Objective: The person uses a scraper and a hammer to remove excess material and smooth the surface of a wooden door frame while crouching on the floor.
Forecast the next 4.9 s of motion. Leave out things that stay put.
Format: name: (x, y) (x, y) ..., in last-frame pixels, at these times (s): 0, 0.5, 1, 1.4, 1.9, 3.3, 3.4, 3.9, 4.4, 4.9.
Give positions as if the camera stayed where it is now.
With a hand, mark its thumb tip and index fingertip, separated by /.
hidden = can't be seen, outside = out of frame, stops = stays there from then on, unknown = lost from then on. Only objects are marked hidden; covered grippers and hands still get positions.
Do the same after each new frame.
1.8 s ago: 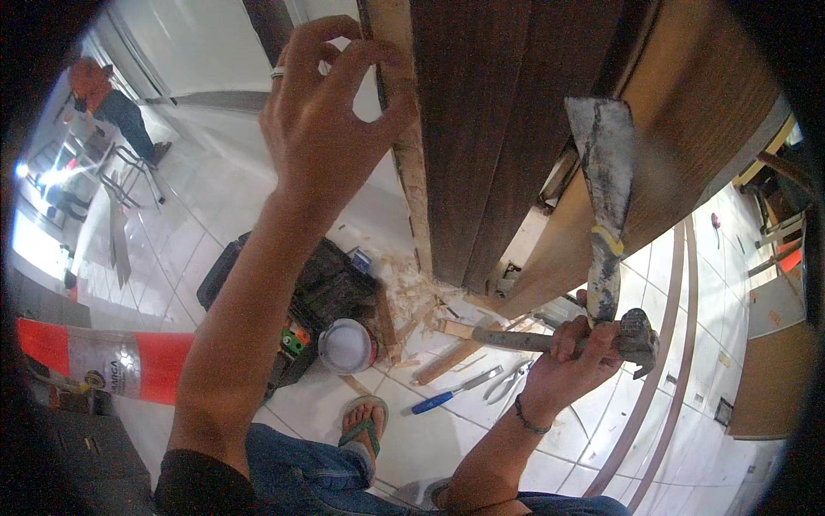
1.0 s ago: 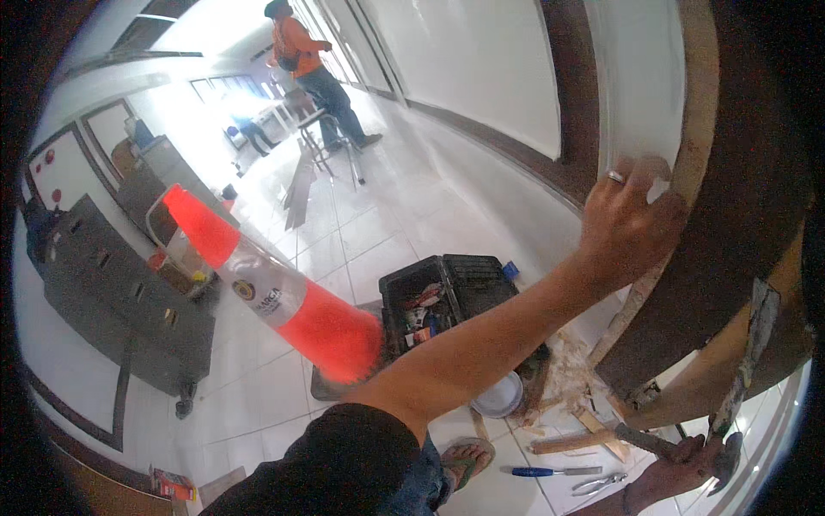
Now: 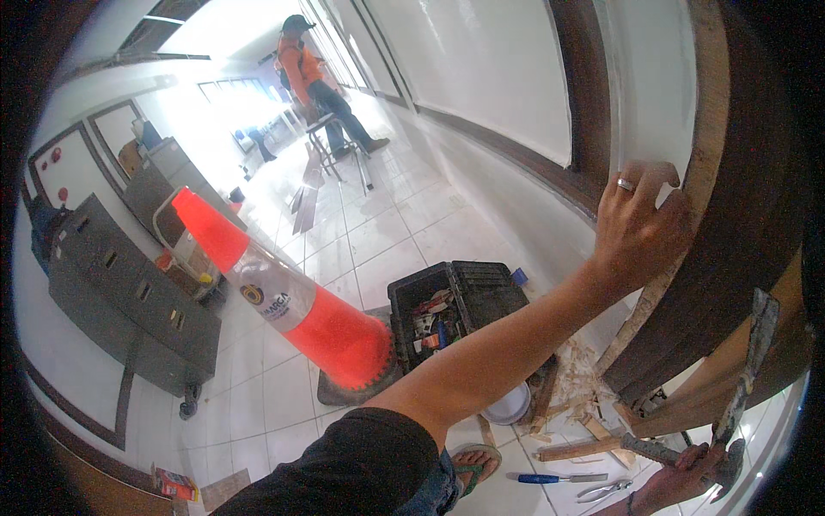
left hand: (683, 219)/(679, 207) (683, 227)/(683, 217) (688, 223)/(681, 195) (702, 220)/(693, 196) (699, 219)/(688, 210) (699, 212)/(689, 202) (699, 213)/(689, 201) (696, 213)/(685, 199) (708, 194)/(694, 170) (693, 183)/(686, 171)
right hand: (723, 449)/(715, 440) (723, 450)/(712, 443) (727, 447)/(722, 439) (722, 441)/(728, 439) (720, 446)/(719, 437) (723, 447)/(720, 442) (723, 447)/(720, 442) (723, 447)/(721, 438) (721, 448)/(719, 438) (706, 451)/(709, 450)

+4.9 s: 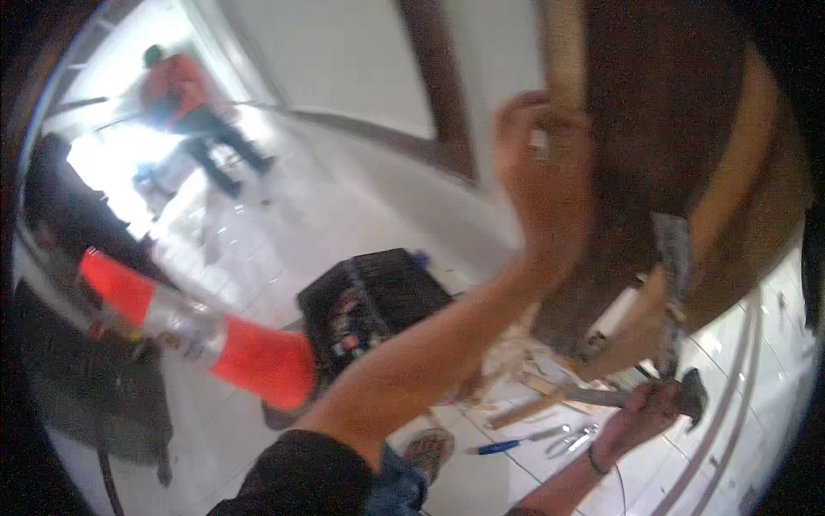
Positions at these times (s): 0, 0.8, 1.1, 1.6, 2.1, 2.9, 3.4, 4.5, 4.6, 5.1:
metal scraper with yellow band: (674, 299) (680, 292) (685, 279) (680, 275) (669, 277) (712, 309) (693, 314) (695, 295) stops
claw hammer: (632, 400) (635, 394) (634, 385) (634, 378) (623, 391) (659, 408) (656, 406) (648, 398) stops
left hand: (569, 127)/(559, 117) (592, 113)/(578, 112) (579, 121)/(567, 119) (595, 124)/(579, 112) (584, 123)/(570, 117) (582, 133)/(564, 126) (570, 127)/(560, 128) (594, 156)/(584, 150) (597, 153)/(585, 145) (590, 147)/(573, 139)
right hand: (667, 385)/(670, 382) (673, 376)/(675, 372) (680, 375)/(680, 355) (677, 364)/(680, 345) (669, 376)/(678, 359) (707, 392)/(686, 380) (695, 389)/(680, 379) (703, 376)/(701, 360) (702, 375)/(704, 359) (707, 386)/(685, 362)

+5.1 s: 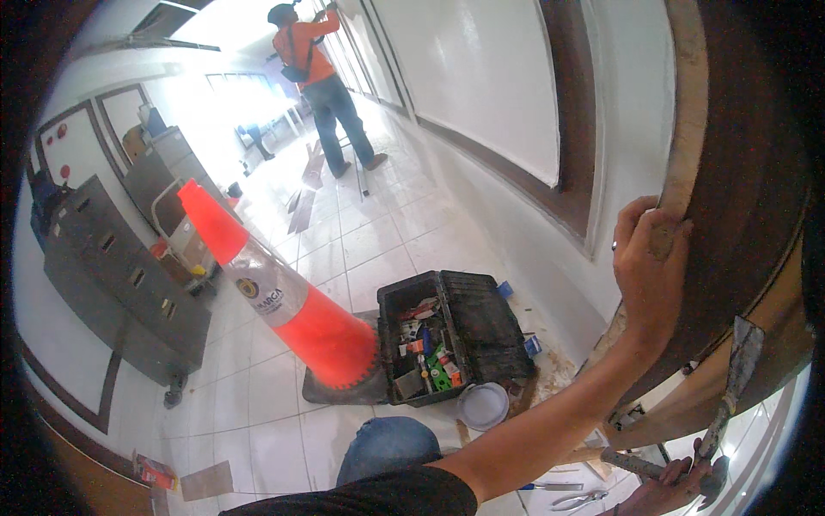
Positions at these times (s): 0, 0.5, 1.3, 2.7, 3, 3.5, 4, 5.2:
left hand: (682, 226)/(670, 215) (679, 220)/(674, 213) (677, 221)/(673, 214) (677, 217)/(667, 208) (682, 216)/(672, 205) (680, 222)/(673, 208) (676, 219)/(666, 210) (652, 220)/(648, 212)
right hand: (714, 471)/(703, 447) (716, 469)/(701, 446) (716, 470)/(705, 451) (710, 470)/(715, 467) (710, 470)/(713, 463) (710, 470)/(706, 459) (709, 463)/(710, 461) (701, 474)/(697, 463)

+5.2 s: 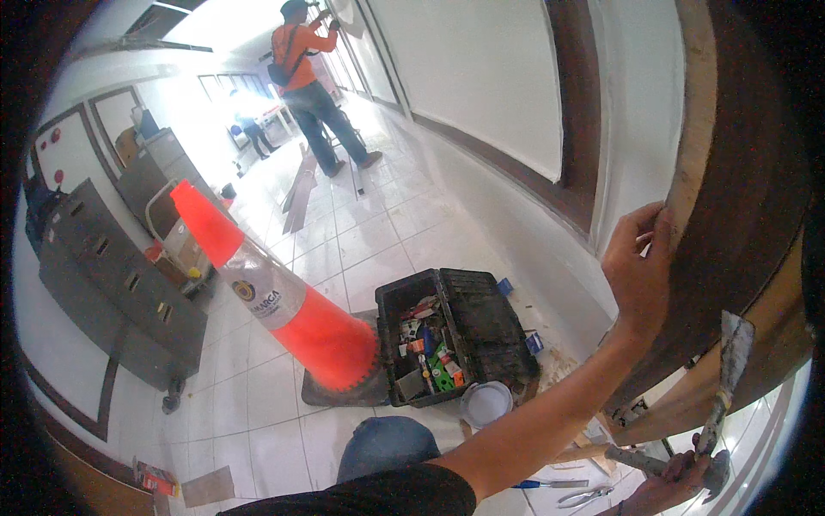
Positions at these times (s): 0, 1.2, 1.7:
left hand: (662, 214)/(657, 207) (699, 155)/(684, 103) (695, 179)/(701, 134)

